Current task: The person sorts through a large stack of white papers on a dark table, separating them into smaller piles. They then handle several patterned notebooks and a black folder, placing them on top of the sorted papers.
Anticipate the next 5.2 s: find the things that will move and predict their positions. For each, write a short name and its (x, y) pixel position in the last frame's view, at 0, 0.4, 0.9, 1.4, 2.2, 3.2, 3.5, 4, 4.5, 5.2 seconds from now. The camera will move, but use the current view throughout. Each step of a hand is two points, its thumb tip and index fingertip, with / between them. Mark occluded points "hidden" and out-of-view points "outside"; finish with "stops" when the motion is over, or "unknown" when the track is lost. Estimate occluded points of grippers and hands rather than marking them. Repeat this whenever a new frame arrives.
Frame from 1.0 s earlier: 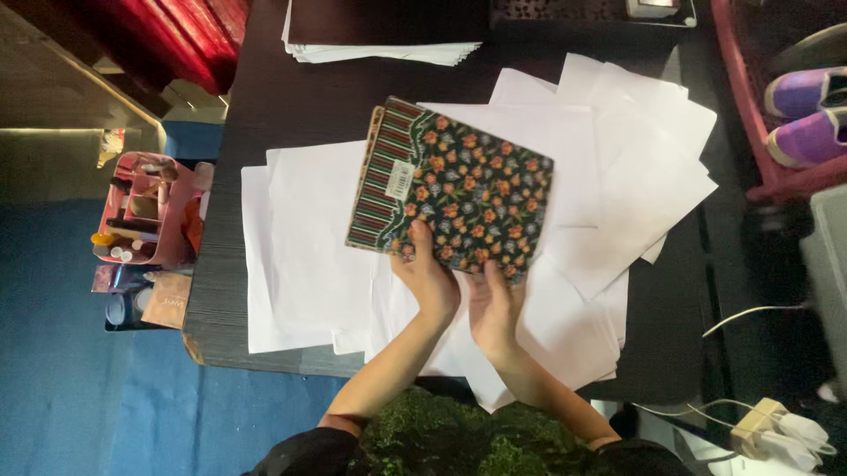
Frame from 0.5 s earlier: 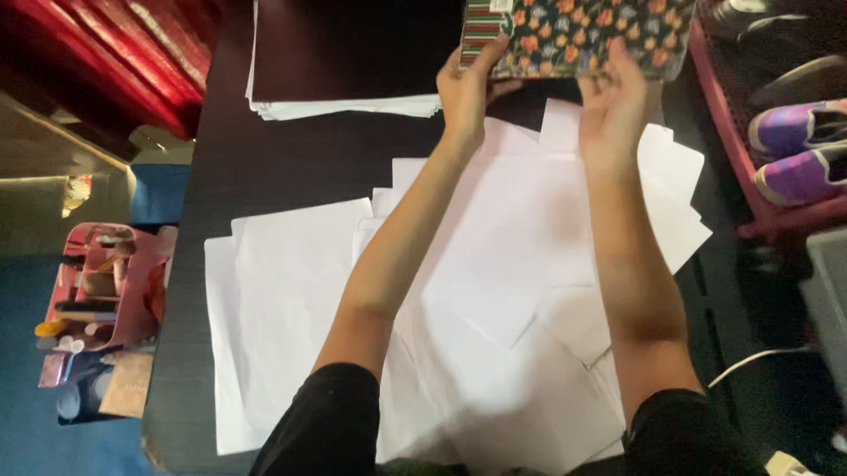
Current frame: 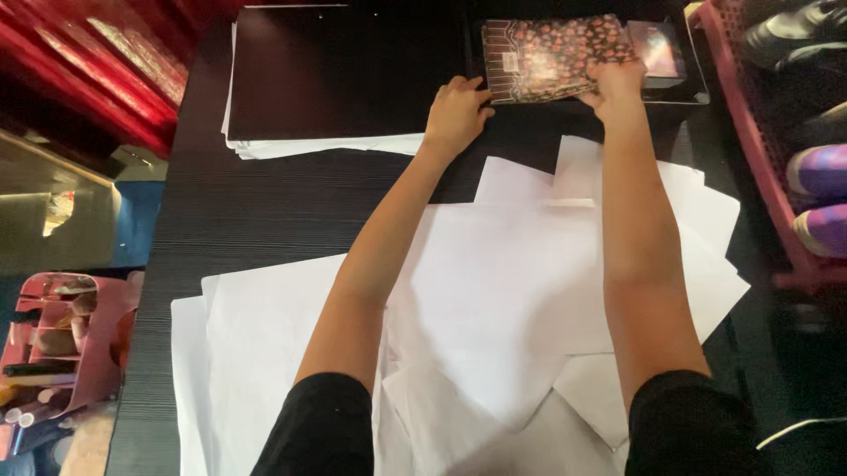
bunch of white paper sheets: (500, 304) (500, 304) (500, 304) (477, 366) (497, 412) (506, 426) (496, 430) (511, 419) (753, 397) (607, 385)
left hand: (491, 111)/(491, 95) (498, 120)/(498, 99) (447, 320)/(434, 281) (433, 365)/(397, 322) (459, 445)/(458, 405) (423, 419)/(419, 391) (401, 406)/(410, 402) (405, 448)/(384, 421) (523, 319)/(511, 293) (447, 365)/(430, 356)
right hand: (592, 68)/(601, 53) (593, 77)/(648, 69) (519, 310)/(545, 276) (523, 402)/(532, 371) (571, 448)/(563, 384) (589, 417)/(582, 387) (567, 416)/(579, 379) (557, 422)/(571, 394) (708, 446)/(723, 440) (627, 434)/(619, 398)

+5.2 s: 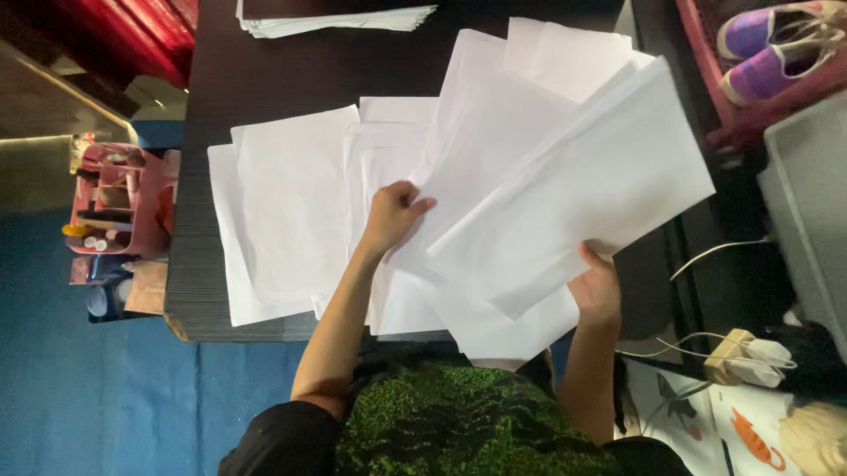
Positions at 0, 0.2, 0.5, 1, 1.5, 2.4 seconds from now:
bunch of white paper sheets: (562, 192) (520, 216) (496, 237) (506, 231) (432, 279) (488, 220)
left hand: (428, 202)/(414, 199) (410, 246)/(405, 225) (394, 252)/(399, 231) (387, 278)/(392, 240) (357, 277)/(344, 237) (439, 218)/(432, 204)
right hand: (584, 246)/(580, 226) (549, 251)/(546, 236) (535, 253)/(538, 245) (555, 245)/(556, 230) (479, 283)/(472, 249) (520, 228)/(530, 210)

